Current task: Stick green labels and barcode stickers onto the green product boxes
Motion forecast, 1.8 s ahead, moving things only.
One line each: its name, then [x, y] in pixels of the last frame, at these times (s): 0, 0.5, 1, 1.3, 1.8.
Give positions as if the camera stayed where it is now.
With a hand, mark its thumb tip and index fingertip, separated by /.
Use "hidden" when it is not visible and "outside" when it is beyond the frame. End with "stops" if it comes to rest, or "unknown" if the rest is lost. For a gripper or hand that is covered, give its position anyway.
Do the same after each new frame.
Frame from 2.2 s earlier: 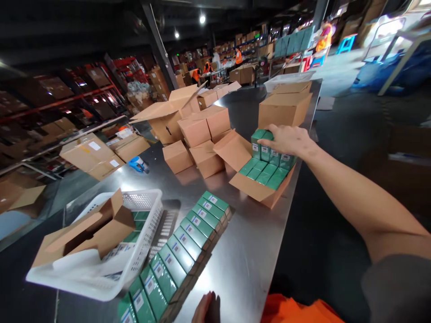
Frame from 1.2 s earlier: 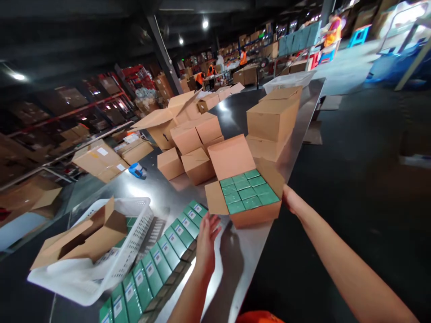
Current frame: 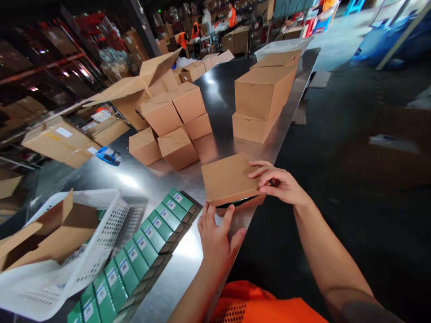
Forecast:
small brown cardboard carton: [231, 182] [232, 184] [232, 183] [236, 187] [243, 142]
left hand: [236, 224]/[231, 206] [237, 220]/[232, 206] [226, 209]/[223, 199] [223, 216]/[222, 200] [225, 242]/[223, 218]
right hand: [258, 189]/[259, 187] [265, 199]/[257, 189] [255, 206]/[239, 171] [249, 209]/[246, 180] [239, 158]/[232, 139]

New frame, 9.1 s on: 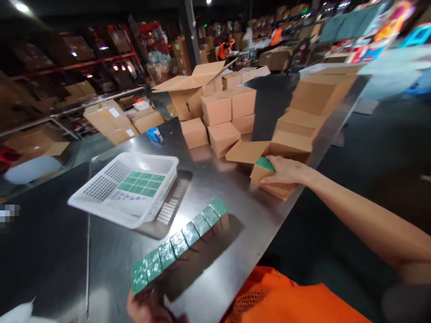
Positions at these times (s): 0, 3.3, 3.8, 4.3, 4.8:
small brown cardboard carton: [276, 175] [276, 175] [276, 175] [236, 204] [235, 198]
bunch of green product boxes: [267, 166] [277, 171] [277, 171] hidden hidden
bunch of green product boxes: [155, 266] [285, 142] [288, 156] hidden hidden
right hand: [260, 179]/[263, 160] [274, 140]/[285, 128] unknown

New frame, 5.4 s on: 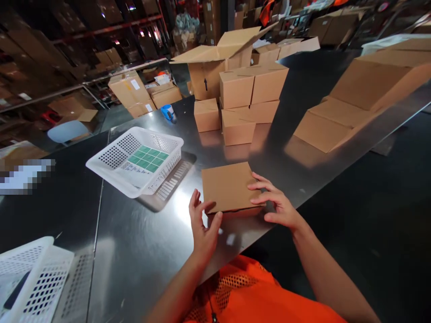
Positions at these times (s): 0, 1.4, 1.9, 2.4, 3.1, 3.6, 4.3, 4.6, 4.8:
small brown cardboard carton: [230, 190] hidden [358, 94] stops
small brown cardboard carton: [238, 127] [238, 127] [238, 127] [235, 130] [229, 180] [249, 159] [238, 179] [230, 189] [228, 191]

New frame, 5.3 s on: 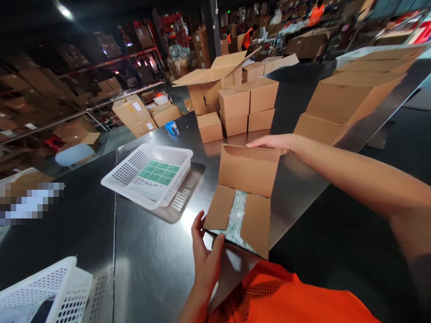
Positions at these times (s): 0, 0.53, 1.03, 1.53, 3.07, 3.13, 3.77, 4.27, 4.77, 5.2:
small brown cardboard carton: [239, 215] [238, 213] [246, 216] [240, 206] [201, 171] [200, 170] [203, 124] [196, 142] stops
block of plastic-wrapped green boxes: [235, 220] [231, 216] [247, 229] [245, 217] [214, 200] [213, 199] [205, 181] stops
left hand: [217, 233]/[200, 215] [201, 204]/[197, 191] [207, 221]/[214, 229] [207, 193]/[218, 222] [205, 195]/[184, 182] [204, 194]/[183, 180] [164, 153]/[148, 150] [164, 210]/[161, 208] [174, 220]/[170, 217] [187, 220]/[182, 215]
right hand: [245, 146]/[242, 159] [248, 168]/[242, 164] [278, 222]/[272, 218] unknown

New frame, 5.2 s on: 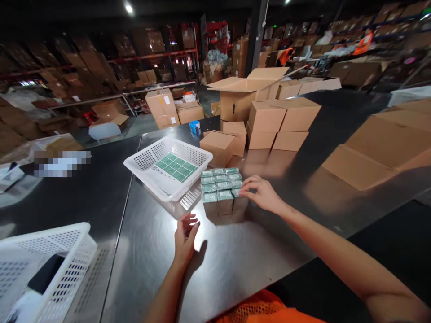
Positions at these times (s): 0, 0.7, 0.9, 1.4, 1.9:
plastic-wrapped green product box: [240, 200] [242, 201] [243, 202] [250, 217] [248, 225]
left hand: [196, 222]/[191, 215] [195, 222]/[190, 215] [195, 222]/[189, 215] [199, 228]/[194, 219] [228, 257]/[225, 254]
right hand: [238, 191]/[240, 195] [237, 183]/[235, 188] [236, 184]/[235, 189] [249, 223]/[245, 197] [250, 233]/[249, 223]

